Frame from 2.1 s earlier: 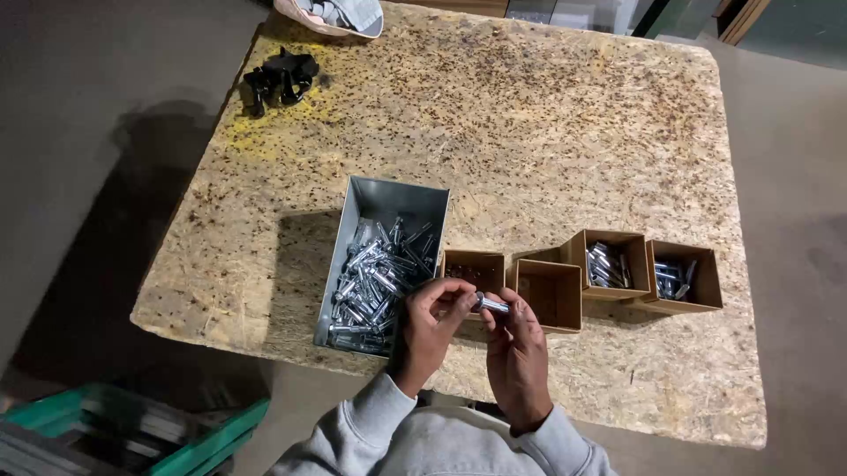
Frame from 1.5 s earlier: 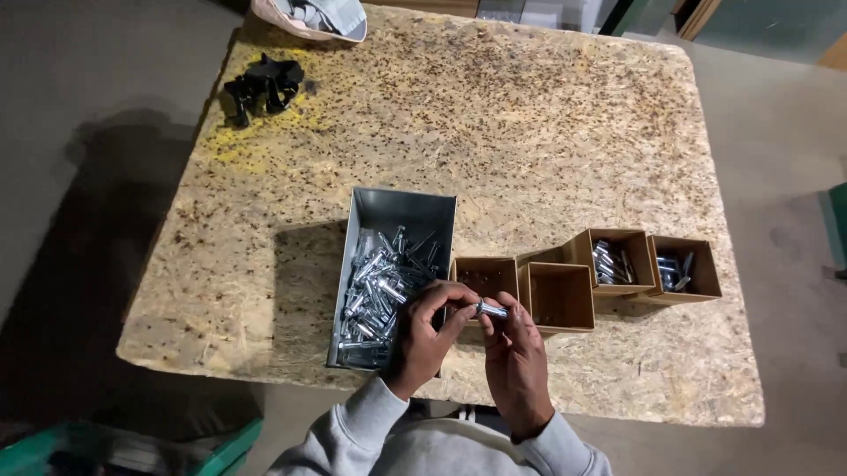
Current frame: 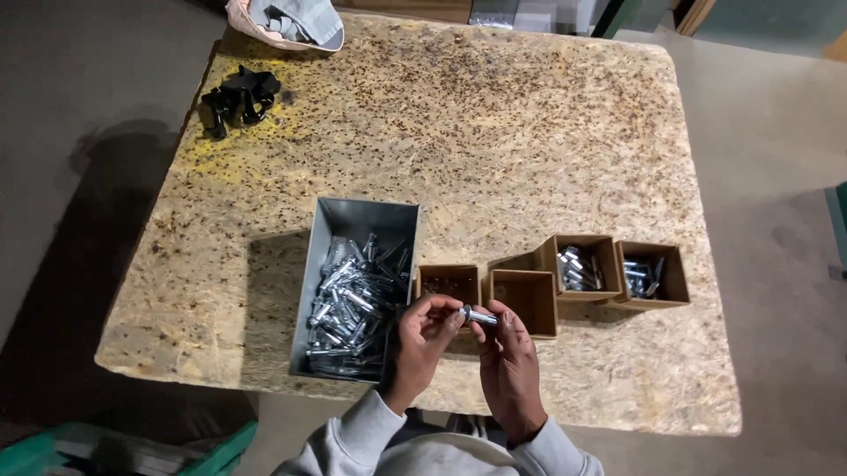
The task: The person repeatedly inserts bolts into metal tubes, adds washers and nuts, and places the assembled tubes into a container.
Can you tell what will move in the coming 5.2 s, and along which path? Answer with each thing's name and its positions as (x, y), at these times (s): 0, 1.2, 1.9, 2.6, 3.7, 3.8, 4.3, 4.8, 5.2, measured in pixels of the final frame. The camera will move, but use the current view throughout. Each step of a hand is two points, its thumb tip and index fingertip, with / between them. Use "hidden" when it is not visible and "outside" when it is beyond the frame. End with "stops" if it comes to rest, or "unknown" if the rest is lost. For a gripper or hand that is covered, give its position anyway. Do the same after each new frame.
metal tube with bolt, washer and nut: (479, 316) (474, 296) (424, 295) hidden hidden hidden hidden hidden hidden
silver bolt: hidden hidden hidden hidden (662, 284) (645, 285) (613, 292) (592, 322) (609, 331)
silver metal tube: hidden hidden hidden hidden hidden hidden (596, 278) (592, 322) (610, 333)
left hand: (463, 315)/(460, 308) (481, 308)/(471, 282) (381, 306)/(382, 301) (436, 293)/(448, 290) (579, 256)/(581, 256) (587, 250)/(588, 253) (584, 261)/(589, 259) (530, 299)/(522, 306) (493, 310)/(501, 310)
right hand: (506, 316)/(491, 305) (493, 286)/(475, 280) (446, 279)/(429, 279) (493, 282)/(475, 276) (671, 294)/(668, 285) (652, 291)/(649, 281) (628, 288)/(621, 287) (591, 305)/(593, 311) (613, 327)/(617, 328)

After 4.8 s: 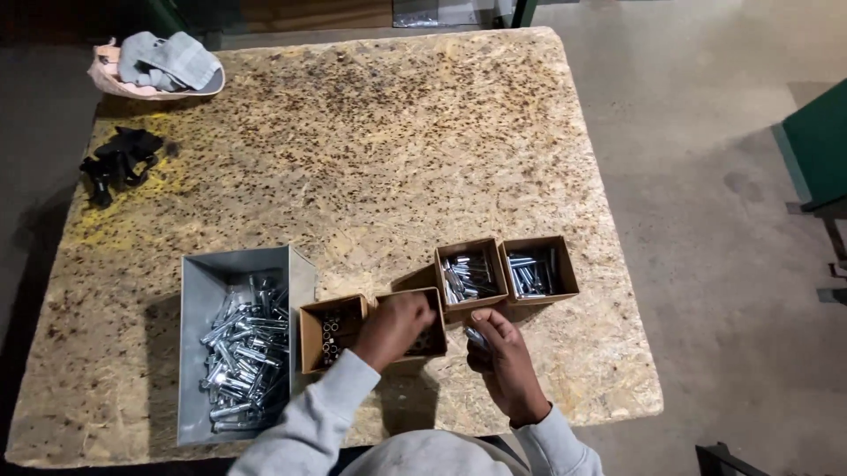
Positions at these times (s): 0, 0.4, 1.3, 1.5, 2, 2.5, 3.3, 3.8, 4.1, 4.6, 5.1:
silver bolt: (475, 336) (499, 340) (452, 346) (444, 344) (442, 343) (437, 346) (387, 368) (369, 374) (362, 373) (328, 382) (303, 385)
silver metal tube: (475, 336) (500, 342) (453, 348) (447, 349) (445, 348) (440, 350) (390, 369) (372, 375) (365, 375) (332, 384) (307, 385)
small metal washer: hidden hidden (441, 338) (439, 337) (439, 335) (433, 340) (381, 363) (364, 370) (358, 369) (322, 380) (297, 384)
small hex nut: hidden hidden hidden hidden hidden hidden (363, 369) (321, 390) (307, 390) (271, 399) (294, 384)
left hand: (431, 315)/(422, 325) (418, 326)/(425, 325) (434, 345)/(434, 343) (411, 343)/(407, 333) (366, 312)/(362, 327) (362, 323)/(366, 315) (366, 372)/(360, 365) (325, 412)/(334, 377) (305, 394)/(327, 375) (296, 409)/(284, 365) (253, 392)/(252, 374)
right hand: (473, 319)/(476, 324) (503, 335)/(506, 336) (454, 340)/(460, 344) (451, 345)/(456, 345) (448, 347)/(456, 343) (444, 346)/(449, 339) (392, 368)/(400, 362) (373, 373)/(382, 363) (365, 370)/(369, 360) (337, 381)/(344, 373) (312, 382)/(318, 373)

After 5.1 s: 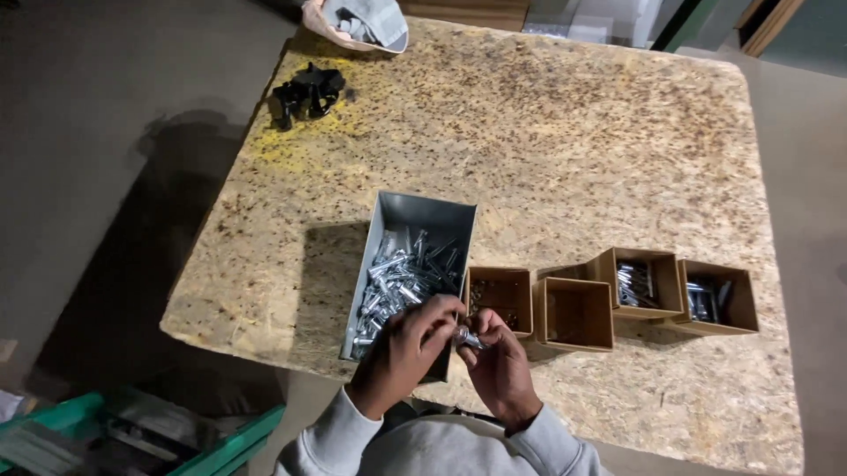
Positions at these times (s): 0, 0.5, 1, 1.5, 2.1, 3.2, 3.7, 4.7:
silver bolt: hidden hidden hidden hidden (757, 317) (620, 315) (650, 354) (616, 347)
silver metal tube: hidden hidden hidden hidden (649, 272) (626, 319) (653, 356) (619, 349)
left hand: (453, 329)/(463, 311) (544, 409)/(542, 430) (616, 414)/(626, 430) (620, 301)/(629, 296) (657, 281)/(651, 274) (642, 319)/(635, 305) (549, 303)/(551, 306) (606, 335)/(613, 329)
right hand: (478, 340)/(485, 333) (474, 325)/(468, 294) (732, 332)/(727, 309) (679, 300)/(680, 302) (795, 321)/(771, 316) (652, 331)/(633, 315) (677, 370)/(658, 356) (645, 364)/(625, 350)

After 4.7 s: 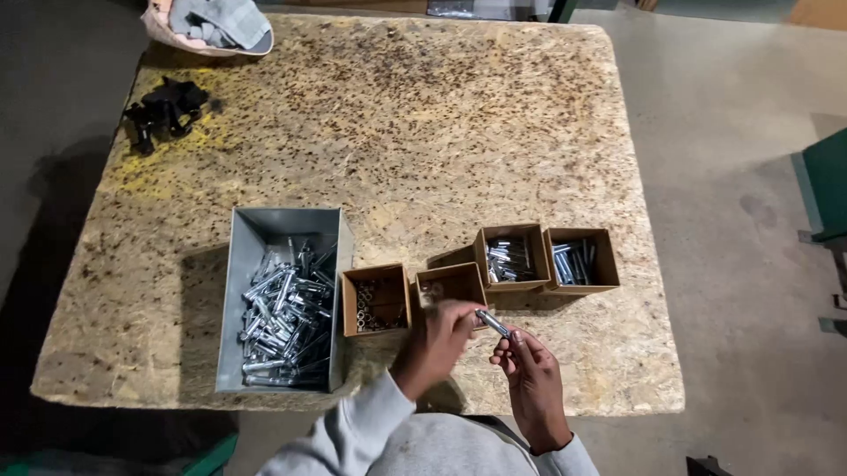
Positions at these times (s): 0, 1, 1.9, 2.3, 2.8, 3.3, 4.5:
silver bolt: (492, 323) (492, 342) (485, 319) (470, 315) (466, 314) (462, 320) (446, 324)
silver metal tube: (495, 324) (494, 346) (485, 325) (472, 321) (469, 320) (466, 326) (450, 324)
small metal washer: (478, 313) (491, 340) (485, 315) (469, 309) (464, 310) (459, 317) (428, 325)
small hex nut: hidden hidden hidden hidden hidden (397, 317) (419, 324)
left hand: (473, 315)/(483, 307) (480, 338)/(487, 308) (387, 297)/(387, 299) (379, 318)/(383, 316) (389, 320)/(390, 325) (397, 323)/(393, 317) (426, 329)/(418, 320)
right hand: (517, 334)/(501, 324) (502, 340)/(487, 330) (492, 327)/(486, 326) (480, 324)/(476, 321) (477, 325)/(471, 318) (477, 328)/(464, 318) (477, 322)/(463, 312)

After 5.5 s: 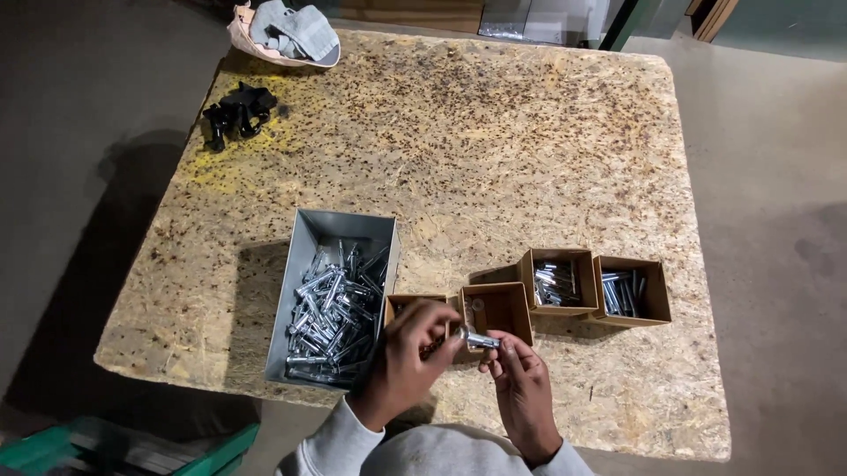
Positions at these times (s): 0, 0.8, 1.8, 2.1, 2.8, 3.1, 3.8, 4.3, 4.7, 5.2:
silver bolt: (480, 340) (384, 352) (353, 340) (337, 319) hidden hidden hidden hidden hidden hidden
silver metal tube: (482, 341) (384, 352) (353, 340) (337, 319) hidden hidden hidden hidden hidden hidden
silver bolt: hidden hidden hidden hidden hidden hidden (635, 325) (590, 329) (550, 343) (570, 347)
silver metal tube: hidden hidden hidden hidden hidden hidden hidden (575, 312) (552, 343) (571, 351)
left hand: (459, 340)/(458, 323) (361, 342)/(363, 351) (322, 352)/(329, 354) (307, 331)/(313, 325) (450, 321)/(466, 327) (505, 320)/(523, 324) (523, 282)/(530, 288) (561, 300)/(559, 298) (547, 333)/(543, 329) (483, 322)/(493, 336)
right hand: (505, 343)/(490, 333) (412, 343)/(393, 342) (381, 326)/(363, 332) (364, 328)/(351, 312) (617, 301)/(614, 286) (593, 296)/(599, 291) (644, 340)/(635, 320) (603, 341)/(594, 326) (569, 337)/(547, 327) (576, 344)/(569, 351)

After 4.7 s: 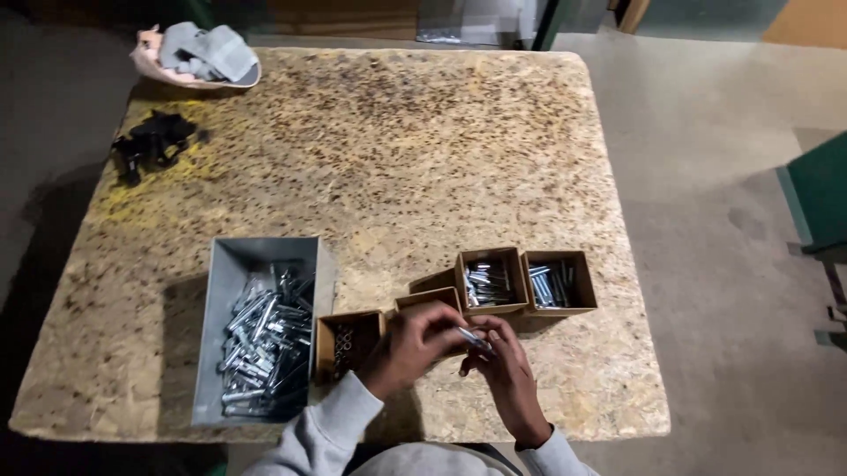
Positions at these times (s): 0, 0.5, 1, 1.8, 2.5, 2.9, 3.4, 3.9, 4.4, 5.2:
silver bolt: (476, 341) (500, 342) (508, 349) (459, 340) (468, 337) (463, 341) (437, 350) (434, 350) (427, 361) (359, 379)
silver metal tube: (476, 341) (501, 346) (510, 353) (460, 341) (471, 341) (468, 347) (440, 352) (437, 351) (432, 360) (360, 378)
small metal washer: hidden hidden hidden (450, 336) (465, 332) (459, 335) (433, 347) (428, 347) hidden hidden
small hex nut: hidden hidden hidden hidden hidden (385, 332) (423, 344) (415, 347) hidden hidden
left hand: (468, 332)/(466, 328) (425, 327)/(435, 340) (435, 328)/(439, 331) (444, 344)/(450, 326) (368, 337)/(374, 347) (387, 336)/(384, 330) (423, 347)/(419, 342) (421, 353)/(403, 333) (415, 359)/(401, 359) (338, 387)/(339, 381)
right hand: (493, 333)/(474, 325) (506, 338)/(499, 346) (512, 347)/(512, 361) (468, 338)/(464, 345) (474, 335)/(476, 338) (473, 340)/(469, 346) (450, 349)/(443, 353) (447, 351)/(439, 354) (443, 357)/(434, 361) (373, 362)/(365, 359)

